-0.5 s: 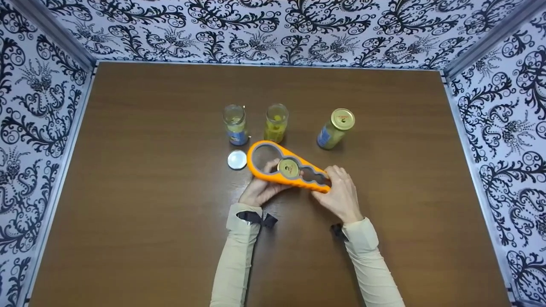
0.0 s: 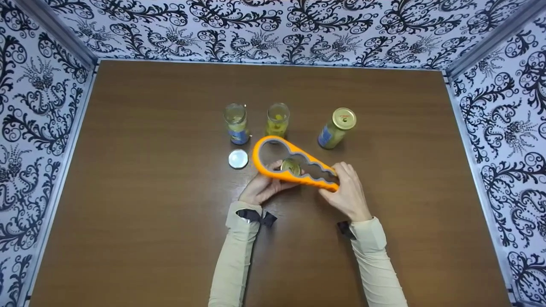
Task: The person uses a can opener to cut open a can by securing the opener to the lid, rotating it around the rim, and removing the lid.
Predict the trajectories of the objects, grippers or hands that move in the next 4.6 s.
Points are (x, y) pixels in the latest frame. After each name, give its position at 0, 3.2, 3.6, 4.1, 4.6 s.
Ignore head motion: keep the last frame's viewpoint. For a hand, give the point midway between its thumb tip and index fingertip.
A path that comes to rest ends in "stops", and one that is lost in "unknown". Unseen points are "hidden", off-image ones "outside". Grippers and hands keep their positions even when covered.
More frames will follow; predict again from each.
orange jar opener: (295, 165) hidden (344, 159) (364, 151) (379, 152)
gold lid with white underside: (290, 167) (281, 159) (278, 159) stops
left hand: (289, 165) (283, 160) (296, 161) (309, 157) (322, 143)

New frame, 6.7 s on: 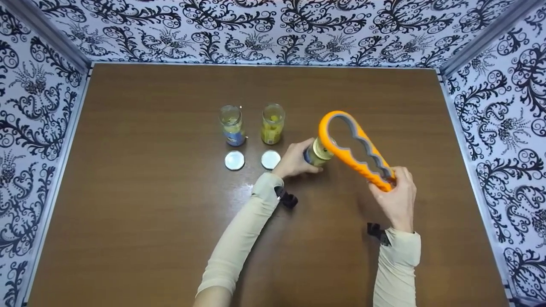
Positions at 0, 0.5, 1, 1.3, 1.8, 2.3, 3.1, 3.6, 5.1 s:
orange jar opener: (357, 149) (326, 154) (316, 157) (310, 159) (305, 160) (305, 159) (312, 180) (321, 167) (359, 148)
gold lid with white underside: (322, 148) (320, 155) (316, 157) (309, 159) (305, 161) (305, 159) (312, 181) (321, 166) (359, 150)
glass jar with blue label: (316, 154) (314, 162) (309, 167) (305, 169) (301, 171) (300, 171) (302, 185) (307, 184) (312, 148)
left hand: (323, 161) (318, 166) (315, 173) (309, 174) (305, 176) (307, 174) (311, 192) (310, 194) (318, 157)
right hand: (379, 181) (359, 178) (351, 179) (346, 179) (348, 177) (347, 170) (355, 170) (363, 170) (388, 177)

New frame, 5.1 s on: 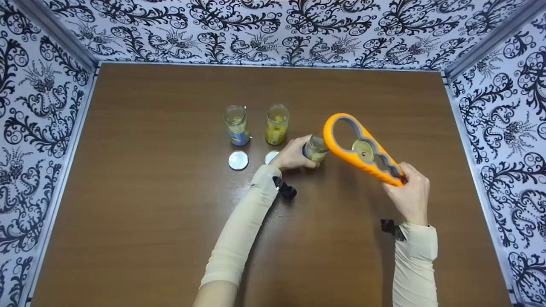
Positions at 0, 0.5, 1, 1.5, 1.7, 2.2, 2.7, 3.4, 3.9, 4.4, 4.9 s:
orange jar opener: (363, 149) (367, 148) (369, 149) (366, 152) (366, 151) (365, 152) (366, 154) (353, 159) (337, 167) (318, 174) (307, 176)
gold lid with white underside: (363, 151) (365, 150) (368, 151) (364, 154) (365, 153) (363, 154) (364, 155) (352, 160) (336, 167) (317, 175) (306, 177)
glass jar with blue label: (316, 149) (317, 137) (321, 127) stops
left hand: (321, 158) (324, 144) (325, 136) (325, 132) (324, 129) (326, 127) (317, 143) (311, 175) (307, 179) (306, 176) (300, 174)
right hand: (392, 179) (393, 179) (394, 181) (392, 182) (391, 182) (389, 184) (389, 185) (378, 188) (363, 190) (348, 193) (338, 192)

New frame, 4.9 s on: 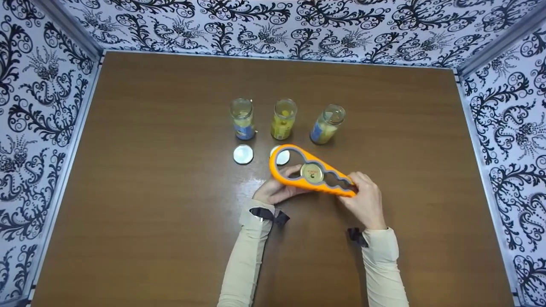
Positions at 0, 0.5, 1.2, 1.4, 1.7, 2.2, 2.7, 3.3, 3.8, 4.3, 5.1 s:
orange jar opener: (312, 172) (311, 171) (311, 171) (315, 169) (328, 165) (348, 163) (371, 161) (381, 163) (380, 163) (382, 165) (373, 168)
gold lid with white underside: (311, 173) (311, 172) (308, 173) (306, 172) (304, 178) (306, 178) (311, 173) (320, 164) (320, 160) stops
left hand: (306, 170) (312, 168) (307, 168) (304, 168) (305, 167) (306, 175) (314, 173) (326, 166) (326, 162) (327, 161) (323, 158)
right hand: (344, 190) (343, 189) (343, 190) (347, 189) (357, 188) (376, 188) (395, 190) (402, 193) (403, 194) (403, 196) (395, 198)

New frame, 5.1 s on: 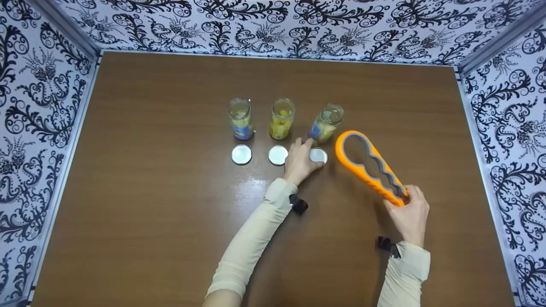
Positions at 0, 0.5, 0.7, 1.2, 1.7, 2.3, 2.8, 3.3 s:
orange jar opener: (372, 167) (360, 170) (352, 171) (333, 178) (313, 190) (293, 195) (281, 194) (281, 192)
left hand: (321, 158) (306, 150) (297, 147) (278, 153) (268, 157) (267, 161) (259, 165) (256, 168)
right hand: (395, 198) (383, 199) (378, 198) (360, 201) (343, 204) (327, 204) (314, 201) (311, 197)

